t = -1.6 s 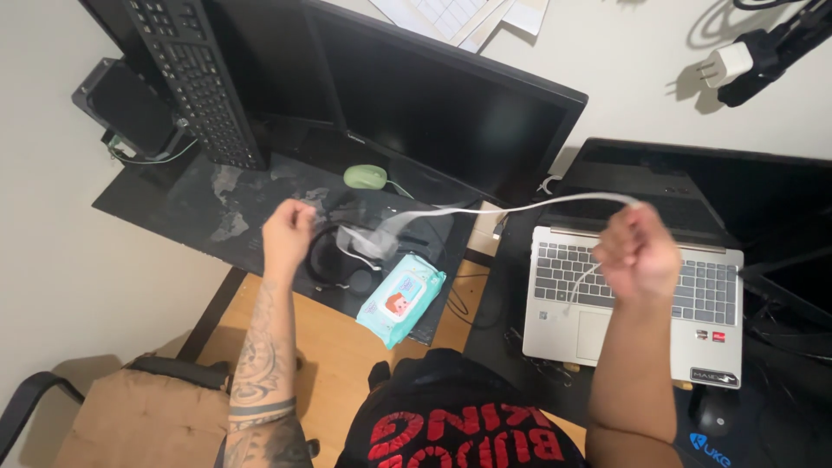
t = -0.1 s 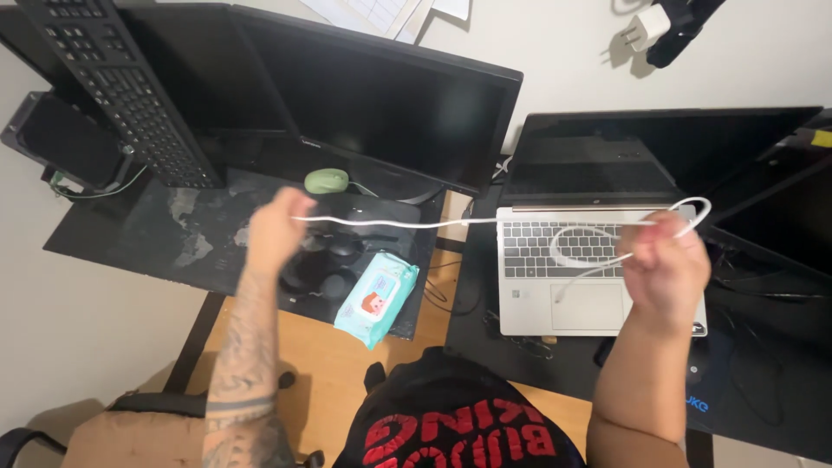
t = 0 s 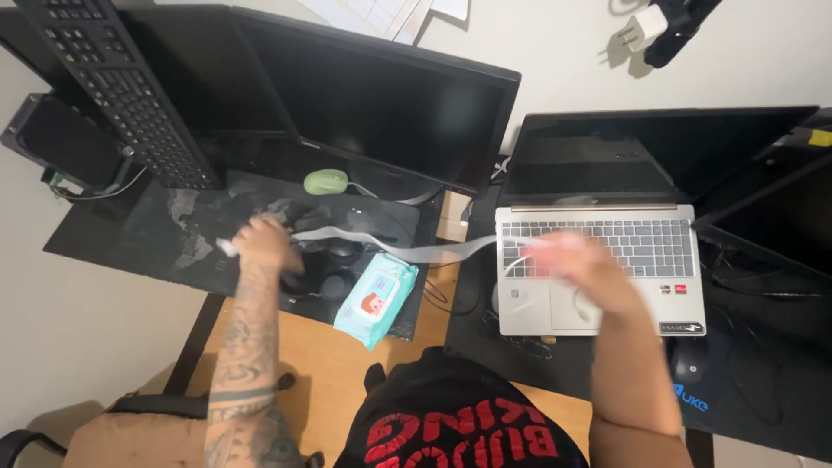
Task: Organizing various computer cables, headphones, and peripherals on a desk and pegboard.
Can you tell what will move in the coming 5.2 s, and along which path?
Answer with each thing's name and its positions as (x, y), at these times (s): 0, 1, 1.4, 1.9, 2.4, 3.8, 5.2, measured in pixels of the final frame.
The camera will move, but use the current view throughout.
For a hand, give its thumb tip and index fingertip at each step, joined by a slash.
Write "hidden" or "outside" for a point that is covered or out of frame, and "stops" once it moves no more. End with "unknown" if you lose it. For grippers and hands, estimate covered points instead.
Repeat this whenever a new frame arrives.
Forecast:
white charging cable: (449, 250) (441, 247) (406, 294) (418, 278) (459, 263) (433, 289) (432, 276)
left hand: (303, 249)/(282, 209) (421, 267)/(428, 263) (405, 269)/(408, 264) (400, 288)/(397, 280) (438, 299)/(442, 284) (400, 257)/(407, 255) (432, 279)/(450, 268)
right hand: (552, 250)/(538, 247) (524, 240)/(503, 255) (424, 325)/(401, 326) (420, 289)/(396, 286) (471, 261)/(442, 234) (436, 293)/(403, 316) (457, 265)/(462, 299)

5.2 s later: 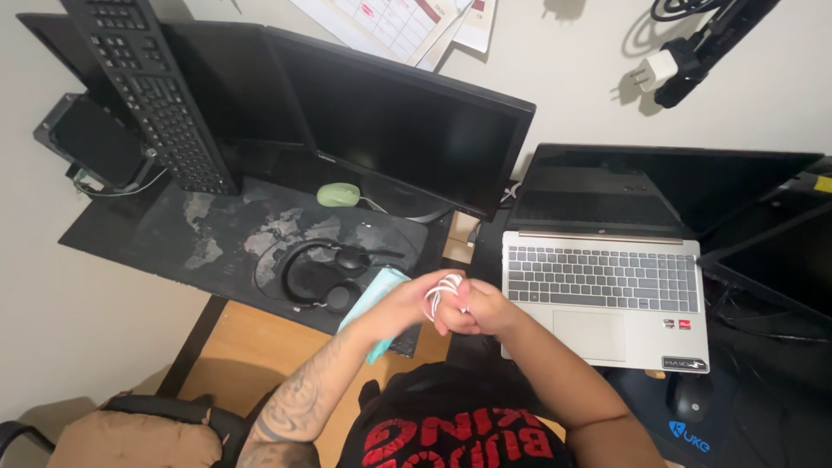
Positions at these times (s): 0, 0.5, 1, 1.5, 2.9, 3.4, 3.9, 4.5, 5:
white charging cable: (445, 291) (437, 286) (433, 287) (436, 291) (433, 276) (437, 263) (459, 198) outside hidden
left hand: (446, 294)/(463, 285) (431, 285)/(437, 282) (430, 290)/(433, 276) (399, 293)/(407, 297) (423, 281)/(427, 280) (439, 276)/(428, 252) (444, 191)/(450, 174) (469, 175)/(481, 170) (445, 203)/(458, 203)
right hand: (471, 282)/(472, 316) (451, 276)/(441, 287) (438, 275)/(435, 280) (441, 268)/(440, 280) (447, 265)/(438, 269) (451, 256)/(445, 260) (481, 199)/(478, 188) outside outside

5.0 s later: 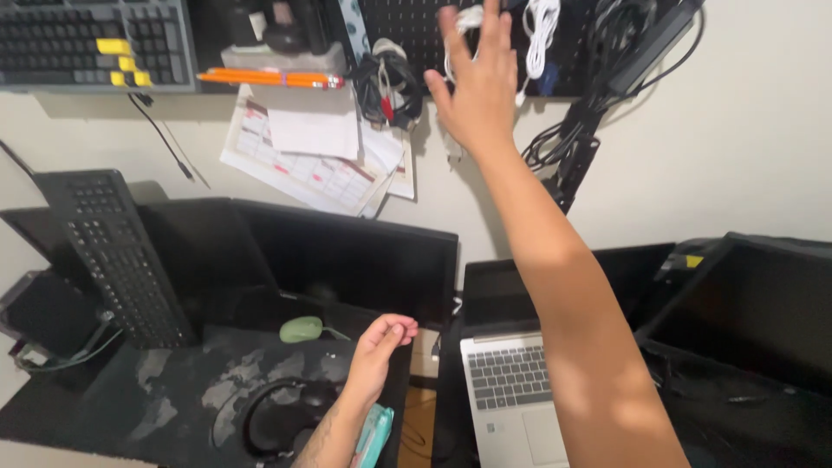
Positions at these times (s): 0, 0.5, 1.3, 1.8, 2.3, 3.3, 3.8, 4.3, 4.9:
white charging cable: hidden hidden hidden hidden (461, 355) (498, 37) hidden hidden hidden
black wired headset: (286, 413) (286, 413) (286, 413) (286, 413) (286, 413) (286, 413) (286, 413) (286, 413) (292, 387)
left hand: (400, 325)/(412, 323) (413, 358)/(422, 357) (476, 329)/(473, 315) (468, 326)/(467, 316) (454, 353)/(446, 357) (418, 342)/(411, 326) (391, 362)/(388, 359) (274, 394)/(278, 395) (264, 408)/(252, 415)

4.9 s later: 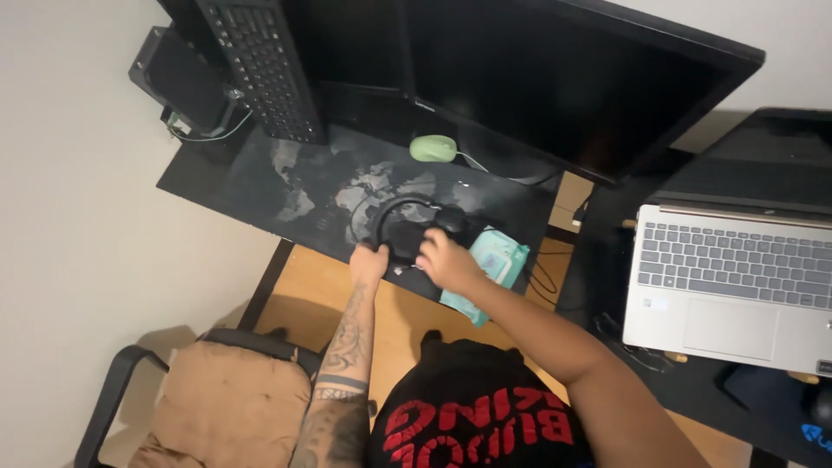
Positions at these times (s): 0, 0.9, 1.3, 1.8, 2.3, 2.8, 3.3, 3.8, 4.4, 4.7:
black wired headset: (413, 227) (386, 201) (322, 120) (417, 211) (450, 207) stops
black cloth: (408, 242) (464, 194) (501, 209) (521, 260) outside outside hidden hidden hidden hidden
left hand: (386, 242)/(373, 245) (357, 199)/(351, 195) (306, 152)/(296, 145) (441, 246)/(434, 231) (672, 462)/(696, 425) outside outside outside outside outside/(647, 458)
right hand: (419, 269)/(419, 250) (484, 204)/(476, 186) (513, 222)/(522, 219) (532, 276)/(541, 268) outside outside unknown

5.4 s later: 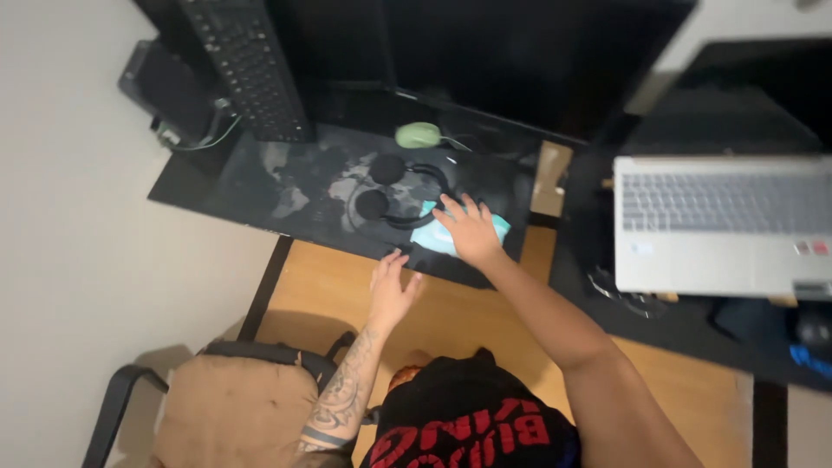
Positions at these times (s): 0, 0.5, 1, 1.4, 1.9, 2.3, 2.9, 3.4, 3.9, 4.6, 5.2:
black wired headset: (400, 192) (405, 190) (330, 154) (201, 157) (366, 211) (370, 203) (406, 204) (411, 211) (555, 106) (443, 197) (570, 86)
teal wet wipes pack: (458, 230) (458, 230) (463, 242) (500, 224) (499, 238) stops
left hand: (418, 277)/(405, 257) (407, 205)/(399, 201) (327, 149)/(324, 155) (197, 157)/(191, 162) (335, 191)/(327, 191) (327, 176)/(326, 185) (369, 178)/(369, 193) (378, 171)/(387, 171) (360, 241)/(362, 247) (443, 226)/(434, 235) (342, 257)/(340, 262)
right hand: (451, 235)/(436, 213) (426, 191)/(416, 179) (470, 274)/(454, 224) (499, 267)/(486, 218) (427, 228)/(419, 168) (448, 226)/(438, 194) (437, 188)/(437, 166) (437, 171)/(428, 174) (637, 73)/(608, 96) (440, 173)/(423, 185) outside/(601, 10)

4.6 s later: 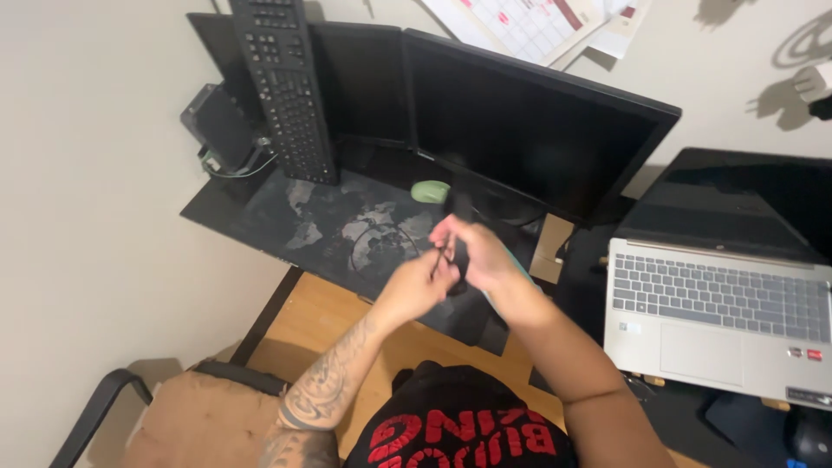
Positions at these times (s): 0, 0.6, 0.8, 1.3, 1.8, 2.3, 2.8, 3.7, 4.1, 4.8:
black wired headset: (458, 241) (582, 153) (582, 149) (484, 224) (452, 228) (528, 168) (503, 192) (547, 189) (564, 215) (538, 220)
left hand: (451, 269)/(442, 276) (354, 288)/(352, 293) (364, 295)/(363, 303) (384, 185)/(396, 187) (449, 270)/(449, 247) (388, 296)/(396, 309) (374, 201)/(384, 206) (420, 298)/(425, 308) (444, 246)/(444, 243) (540, 215)/(530, 197)
right hand: (453, 219)/(437, 228) (633, 76)/(609, 89) (646, 74)/(627, 93) (491, 187)/(450, 194) (454, 200)/(442, 220) (576, 111)/(571, 145) (524, 137)/(509, 161) (590, 148)/(586, 176) (579, 206)/(573, 225) (497, 240)/(501, 236)

